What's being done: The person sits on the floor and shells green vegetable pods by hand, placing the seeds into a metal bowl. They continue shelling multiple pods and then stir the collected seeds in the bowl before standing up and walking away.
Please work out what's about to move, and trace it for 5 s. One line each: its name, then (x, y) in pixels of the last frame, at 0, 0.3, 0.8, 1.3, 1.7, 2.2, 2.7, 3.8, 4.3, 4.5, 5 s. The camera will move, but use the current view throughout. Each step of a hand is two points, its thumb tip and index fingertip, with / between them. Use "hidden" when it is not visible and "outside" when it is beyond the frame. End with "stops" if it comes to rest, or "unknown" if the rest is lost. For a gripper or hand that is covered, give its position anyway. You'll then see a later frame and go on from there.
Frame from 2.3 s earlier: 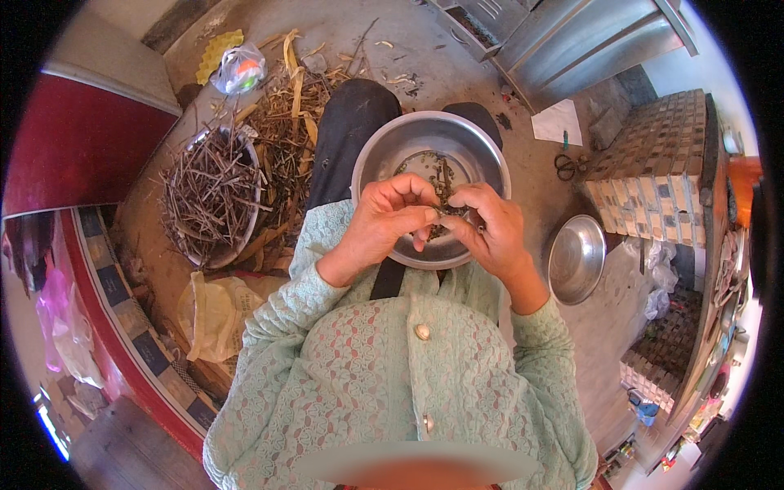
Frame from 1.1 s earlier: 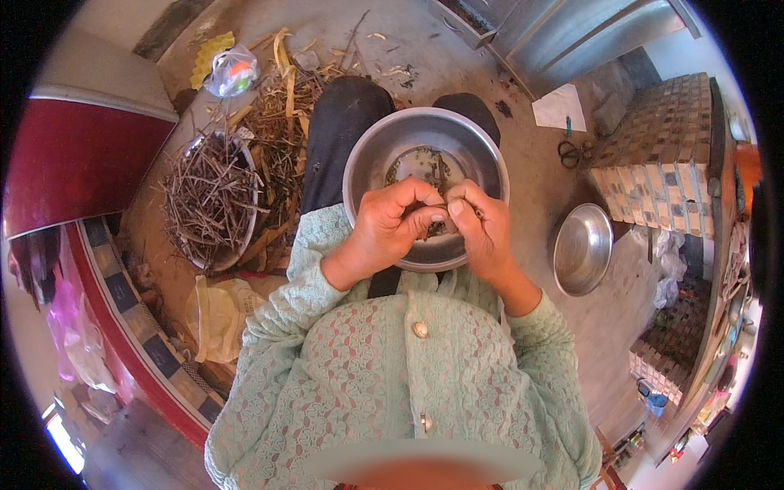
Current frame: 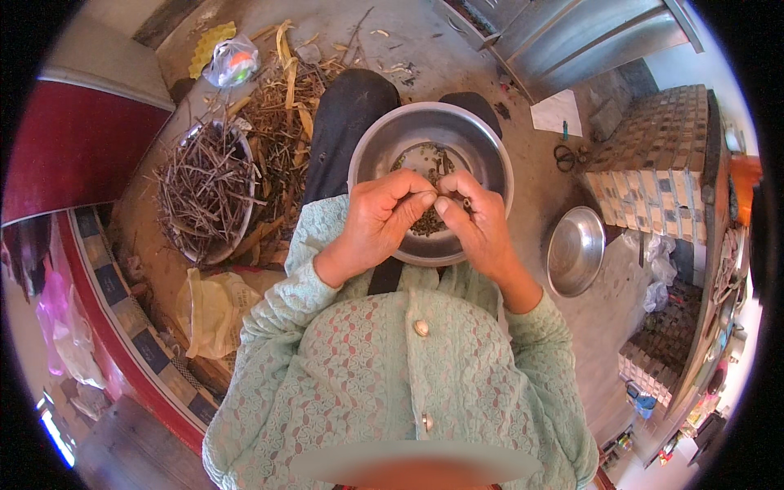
dark bean pod: (439, 194) (442, 195) (352, 163) hidden hidden hidden hidden hidden hidden hidden hidden
small bunch of dark bean pods: (464, 203) (474, 203) (488, 180) (519, 158) (495, 179) (481, 174) (468, 170) hidden (464, 167) (470, 146) (447, 149)
left hand: (431, 198)/(427, 198) (436, 200)/(431, 199) (343, 162)/(343, 164) (334, 152)/(334, 138) (299, 130)/(290, 127) (404, 191)/(408, 175) (423, 203)/(419, 183) (276, 157)/(266, 148) (298, 155)/(293, 149) (309, 155)/(306, 150) (317, 159)/(314, 152)
right hand: (441, 203)/(444, 197) (449, 202)/(448, 199) (472, 188)/(464, 173) (505, 158)/(491, 149) (473, 180)/(471, 166) (438, 194)/(438, 182) (451, 190)/(454, 187) (430, 202)/(427, 190) (440, 180)/(442, 171) (451, 157)/(450, 157) (426, 165)/(416, 159)

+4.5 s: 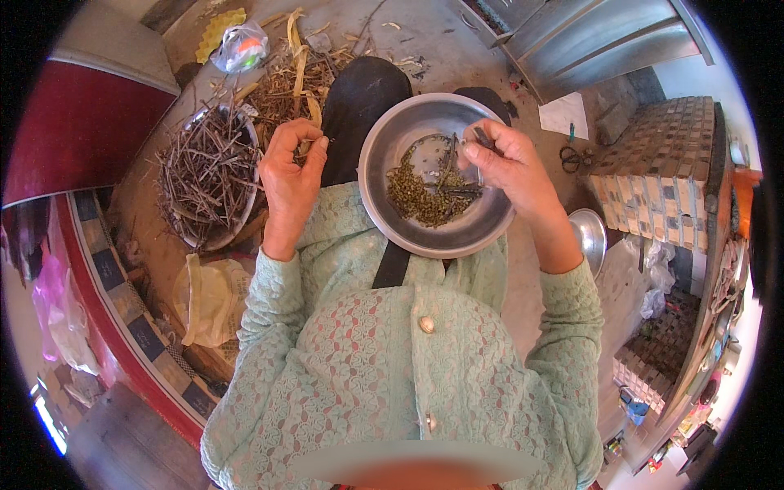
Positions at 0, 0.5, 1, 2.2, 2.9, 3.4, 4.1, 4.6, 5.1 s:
small bunch of dark bean pods: (485, 140) (463, 140) hidden hidden (481, 147) (479, 161) (461, 162) (451, 163) (458, 160)
left hand: (320, 141)/(318, 135) (328, 145)/(325, 137) (313, 150)/(311, 146) (307, 206)/(301, 205) (422, 184)/(428, 169) (424, 166)/(445, 159) (248, 169)/(248, 154) outside outside
right hand: (466, 149)/(464, 149) (443, 155)/(431, 148) (406, 214)/(396, 192) (429, 190)/(435, 178) (460, 153)/(458, 159) (452, 164)/(452, 160) (430, 190)/(432, 174) (438, 175)/(442, 162) (415, 177)/(404, 165)

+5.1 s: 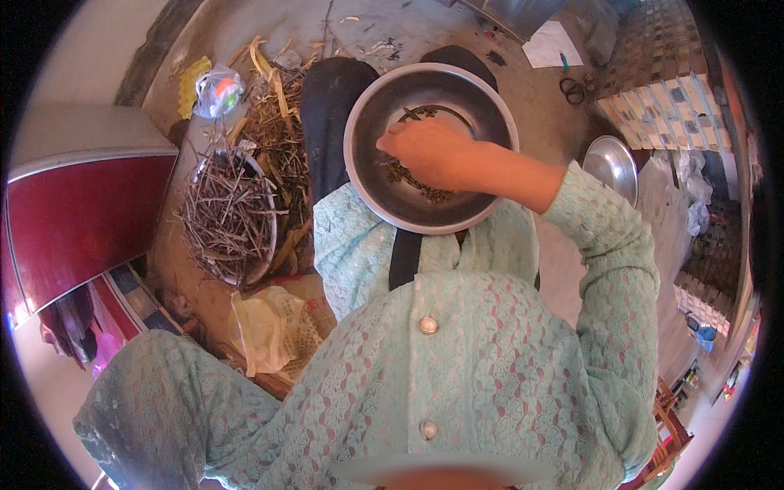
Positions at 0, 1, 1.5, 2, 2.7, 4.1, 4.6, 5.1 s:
small bunch of dark bean pods: (442, 127) (453, 117) (468, 98) (459, 136) (464, 163) (461, 107) (465, 104) (455, 121)
left hand: outside (306, 452)/(352, 427) (419, 184)/(422, 185) (417, 171)/(411, 165) (451, 189)/(450, 179) (366, 153)/(370, 138) (444, 158)/(442, 154) (435, 158)/(442, 166)
right hand: (409, 158)/(396, 149) (442, 138)/(437, 129) (441, 118)/(438, 116) (440, 150)/(454, 134) (431, 175)/(438, 169) (435, 128)/(431, 119) (439, 119)/(442, 117) (434, 144)/(435, 130)

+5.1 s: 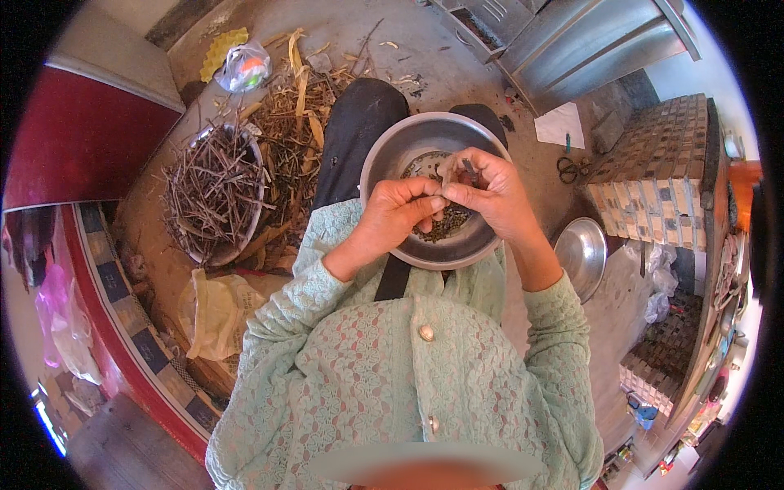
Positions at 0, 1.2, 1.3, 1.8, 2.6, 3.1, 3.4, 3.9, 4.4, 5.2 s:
small bunch of dark bean pods: (470, 173) (483, 161) (479, 162) (479, 142) (454, 191) (472, 180) (474, 174) (468, 187) stops
curved dark bean pod: hidden hidden hidden hidden (400, 183) (433, 164) (427, 153) (442, 177) (439, 172) (436, 166)
left hand: (442, 200)/(445, 208) (276, 151)/(277, 149) (314, 157)/(308, 153) (441, 207)/(438, 198) (409, 192)/(409, 180) (439, 168)/(434, 171) (441, 162)/(440, 162) (440, 180)/(434, 187) (439, 183)/(441, 177) (443, 181)/(440, 186)
right hand: (447, 188)/(450, 175) (492, 138)/(463, 140) (486, 141)/(460, 144) (477, 153)/(461, 155) (440, 203)/(442, 184) (448, 188)/(454, 177) (449, 180)/(454, 171) (444, 192)/(456, 186) (448, 193)/(447, 191) (445, 194)/(456, 197)

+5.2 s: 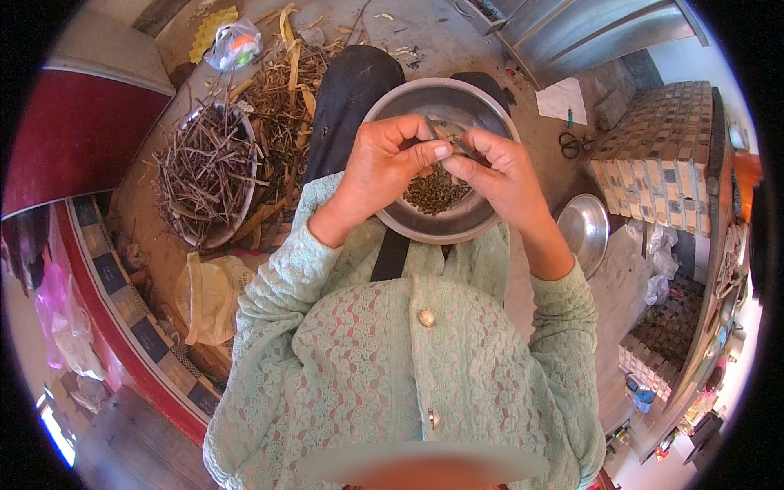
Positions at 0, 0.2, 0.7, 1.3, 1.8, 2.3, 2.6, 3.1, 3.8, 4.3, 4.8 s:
small bunch of dark bean pods: (473, 152) (470, 152) (475, 154) (467, 153) (466, 160) (483, 156) (478, 152) (481, 170) (474, 176) (471, 169) (479, 169)
curved dark bean pod: (436, 134) (436, 136) (425, 131) (435, 133) (431, 136) (444, 138) (443, 138) (452, 147) (451, 154) (446, 144) (445, 145)
left hand: (445, 149)/(441, 155) (444, 152)/(444, 157) (431, 139)/(434, 143) (444, 152)/(442, 156) (439, 150)/(441, 157) (453, 158)/(459, 158) (454, 155)/(459, 152) (453, 163)/(451, 168) (451, 165)/(448, 171) (449, 159)/(438, 164) (447, 164)/(435, 167)
right hand: (447, 163)/(459, 166) (447, 166)/(453, 174) (465, 161)/(454, 167) (449, 163)/(456, 172) (445, 165)/(462, 167) (463, 163)/(467, 173) (460, 159)/(466, 161) (457, 173)/(463, 168) (451, 179)/(465, 169) stops

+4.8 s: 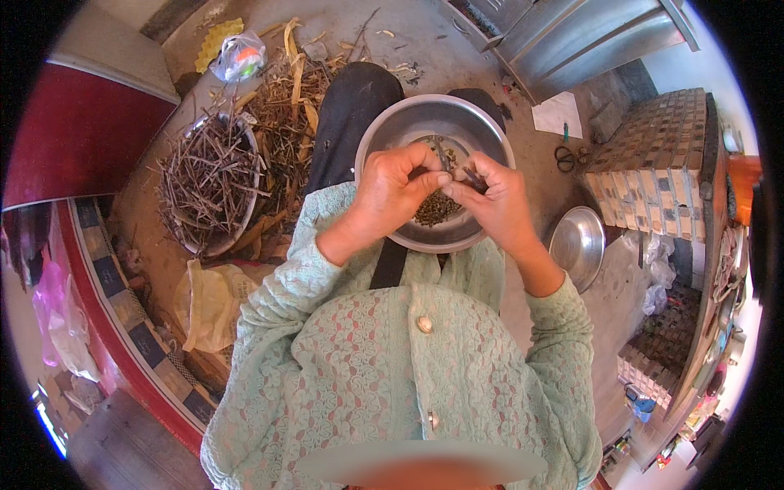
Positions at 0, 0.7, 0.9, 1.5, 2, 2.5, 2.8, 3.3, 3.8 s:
small bunch of dark bean pods: (474, 180) (466, 184) (466, 185) (460, 182) (472, 171) (460, 149) (463, 148) (463, 154) (457, 150)
curved dark bean pod: (441, 158) (434, 165) (435, 167) (425, 164) (408, 148) (427, 162) (430, 166) stops
left hand: (443, 176)/(431, 179) (445, 184)/(434, 184) (444, 189)/(440, 185) (438, 177)/(444, 169) (425, 157)/(436, 158) (448, 179)/(451, 175) (447, 180)/(445, 177) (448, 194)/(440, 192) (447, 192)/(448, 186)
right hand: (445, 188)/(465, 182) (446, 198)/(451, 190) (448, 203)/(453, 198) (442, 194)/(453, 192) (482, 144)/(446, 150) (462, 157)/(448, 155) (457, 161)/(461, 166) (452, 170)/(457, 174) (450, 170)/(448, 163)

